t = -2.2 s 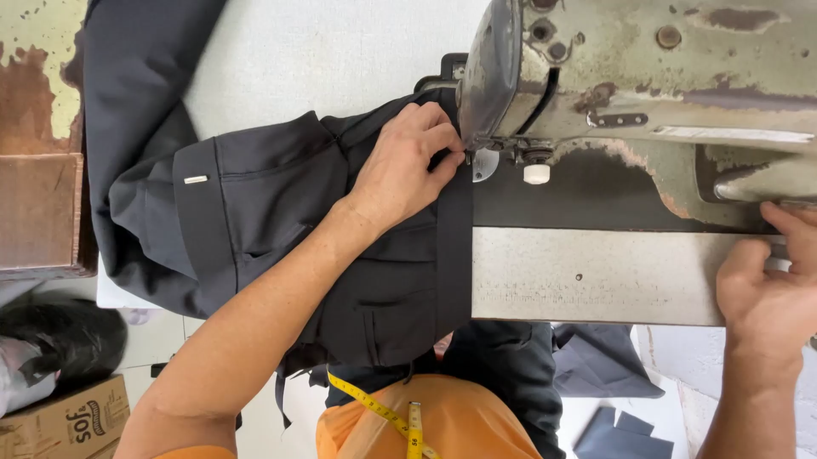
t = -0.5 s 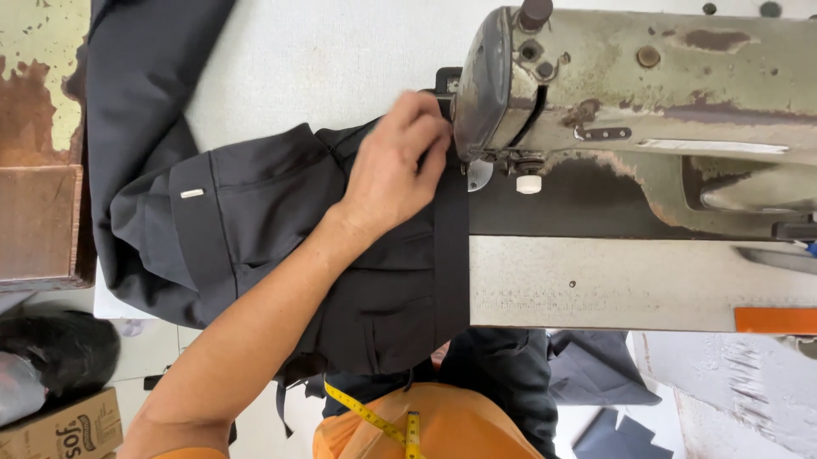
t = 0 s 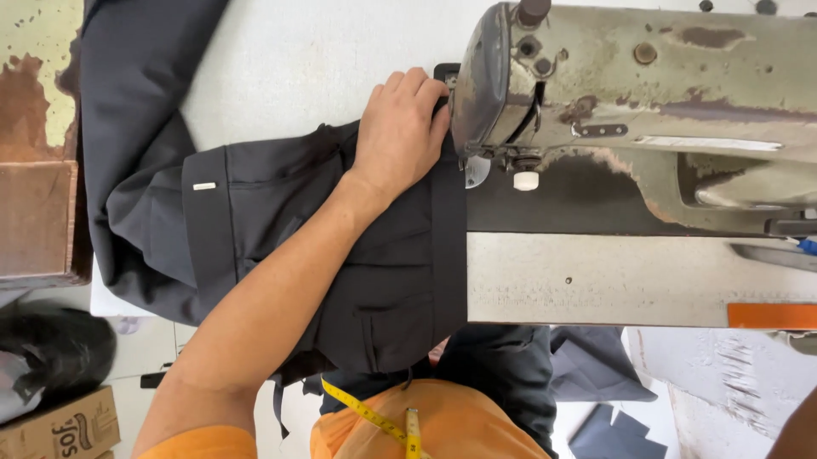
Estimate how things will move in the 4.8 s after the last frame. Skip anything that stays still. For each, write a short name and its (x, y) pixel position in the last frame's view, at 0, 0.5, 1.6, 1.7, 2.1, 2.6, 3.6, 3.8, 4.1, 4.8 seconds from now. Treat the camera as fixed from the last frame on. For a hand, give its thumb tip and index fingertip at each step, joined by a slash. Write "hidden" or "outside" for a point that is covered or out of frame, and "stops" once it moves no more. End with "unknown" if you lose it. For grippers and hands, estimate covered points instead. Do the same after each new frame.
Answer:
dark gray trousers: (296, 204) (212, 237) (168, 270) (167, 269) (174, 262) (190, 251) (314, 253) (298, 256) (254, 230) (262, 207)
left hand: (443, 109)/(441, 102) (355, 116)/(346, 112) (312, 143)/(302, 137) (313, 142)/(304, 136) (331, 142)/(319, 138) (339, 125)/(334, 123) (334, 165)/(336, 162) (79, 320)/(128, 324) (174, 344)/(210, 342) (174, 192)/(196, 183)

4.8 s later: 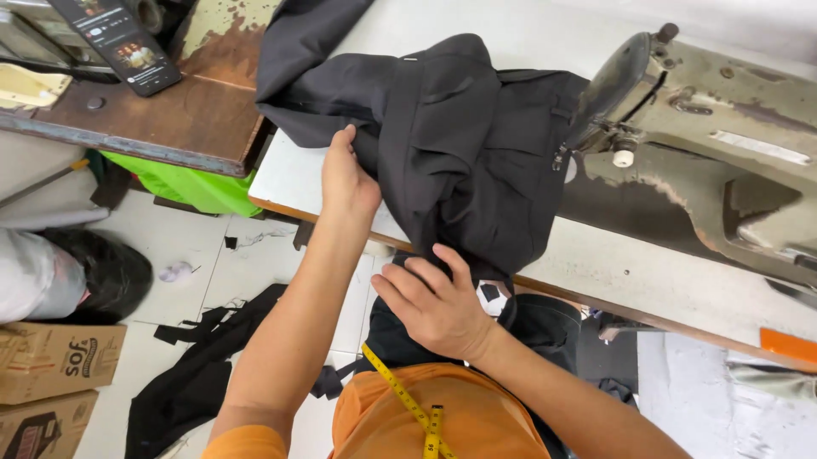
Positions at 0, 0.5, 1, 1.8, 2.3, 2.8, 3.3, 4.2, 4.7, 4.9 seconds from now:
dark gray trousers: (428, 134) (429, 119) (433, 116) (443, 176) (435, 178) (431, 167) (421, 156) (424, 161) (435, 154) (435, 149)
left hand: (350, 121)/(359, 125) (370, 149)/(360, 170) (356, 124)/(335, 138) (261, 73)/(271, 66) (477, 190)/(482, 151) (545, 202)/(547, 160) (545, 196)/(546, 157) (536, 167)/(535, 169) (546, 173)/(556, 171) (551, 171)/(557, 171)
right hand: (393, 283)/(383, 270) (484, 174)/(512, 139) (514, 226)/(532, 206) (448, 346)/(442, 347) (497, 349)/(523, 370) (541, 234)/(554, 207) (567, 179)/(594, 166) (582, 205)/(586, 184) (580, 177)/(582, 175) (577, 173)/(585, 172)

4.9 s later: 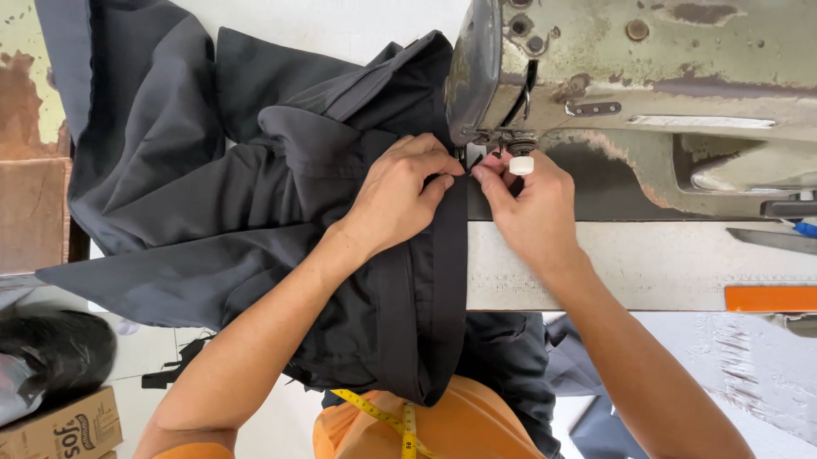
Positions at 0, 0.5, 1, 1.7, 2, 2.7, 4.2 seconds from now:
left hand: (446, 177)/(456, 173) (450, 175)/(456, 158) (442, 164)/(442, 160) (444, 177)/(442, 172) stops
right hand: (480, 170)/(490, 168) (470, 181)/(470, 176) (467, 175)/(463, 166) (471, 178)/(463, 169) (462, 184)/(467, 166) (474, 178)/(474, 164) (474, 187)/(462, 175)

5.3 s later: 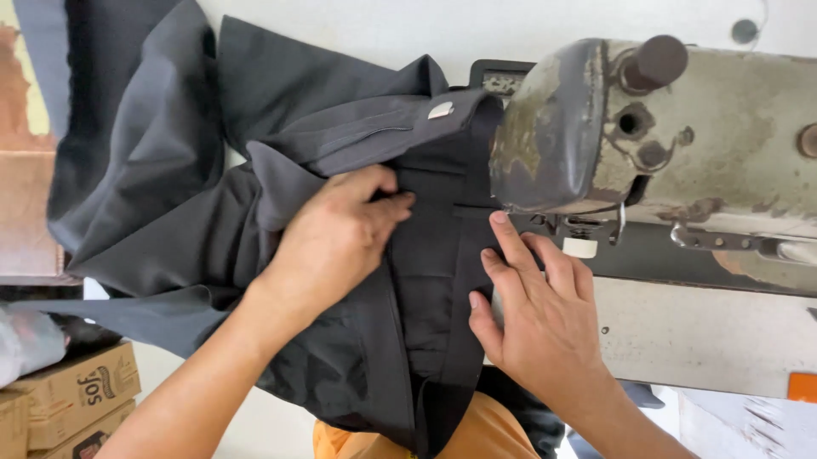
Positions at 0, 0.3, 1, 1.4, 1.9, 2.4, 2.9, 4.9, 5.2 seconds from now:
dark gray trousers: (281, 229) (288, 243) (292, 231) (294, 220) (293, 223) (295, 233) (294, 233) (293, 230) (298, 226)
left hand: (408, 210)/(415, 198) (463, 212)/(471, 206) (478, 198)/(474, 202) (484, 190)/(480, 190) (489, 192)/(482, 186) (487, 188)/(482, 193) (485, 199)/(479, 201) (485, 193)/(482, 193) (494, 188)/(484, 181)
right hand: (477, 294)/(489, 260) (475, 297)/(488, 261) (533, 192)/(551, 170) (535, 186)/(556, 173) (531, 181)/(555, 181) outside outside outside unknown

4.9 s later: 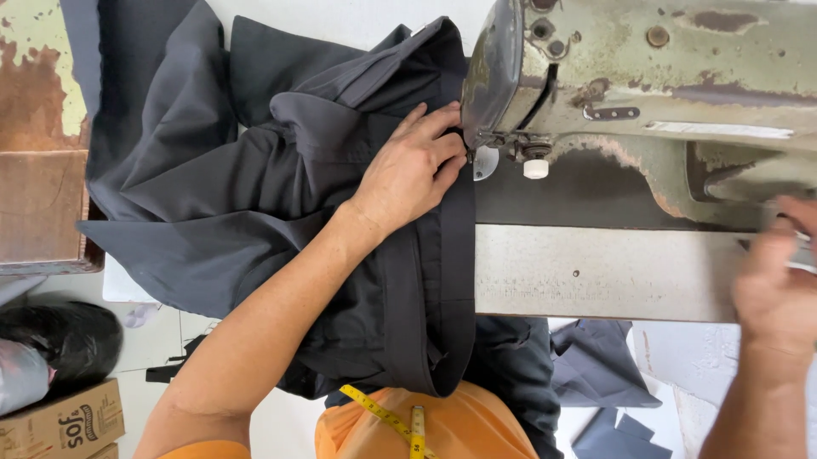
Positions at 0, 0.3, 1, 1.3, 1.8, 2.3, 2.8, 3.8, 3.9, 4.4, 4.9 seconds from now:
dark gray trousers: (300, 198) (304, 197) (294, 199) (233, 206) (203, 211) (192, 222) (290, 174) (319, 232) (313, 216) (310, 207) (306, 207)
left hand: (462, 158)/(459, 160) (469, 157)/(460, 153) (442, 101)/(398, 59) (351, 102)/(345, 107) (311, 100)/(311, 103) (308, 113)/(303, 83) (446, 160)/(449, 122) (446, 155)/(445, 101) (448, 160)/(442, 103) (474, 200)/(433, 148) (460, 203)/(415, 180)

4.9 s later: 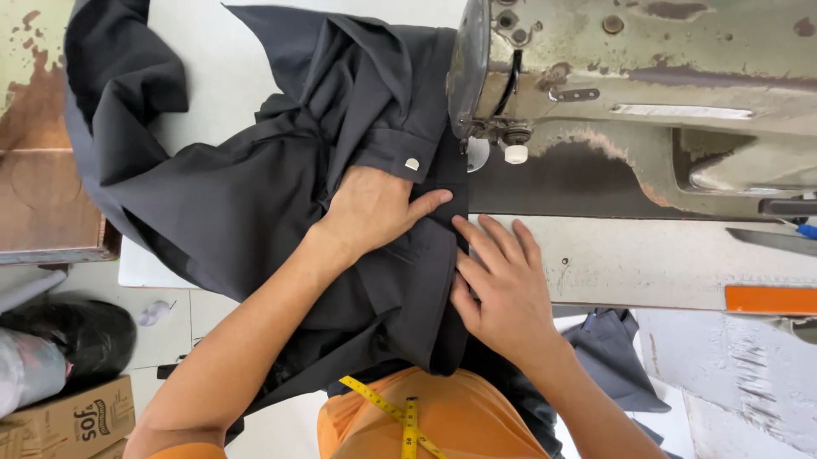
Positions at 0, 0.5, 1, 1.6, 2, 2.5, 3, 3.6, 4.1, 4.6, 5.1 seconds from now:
left hand: (452, 193)/(410, 173) (422, 155)/(418, 117) (415, 147)/(418, 147) (461, 169)/(441, 170) (370, 117)/(376, 117) (388, 296)/(400, 254) (340, 253)/(337, 264) (418, 187)/(412, 174) (426, 169)/(425, 179) (432, 170)/(434, 169) (441, 175)/(455, 166)
right hand: (455, 275)/(448, 253) (443, 241)/(450, 182) (435, 242)/(452, 185) (433, 245)/(452, 186) (433, 244)/(451, 185) (430, 247)/(451, 188) (426, 247)/(450, 189) (432, 248)/(448, 198) (436, 246)/(450, 204) (495, 186)/(499, 157) (489, 181)/(488, 170)

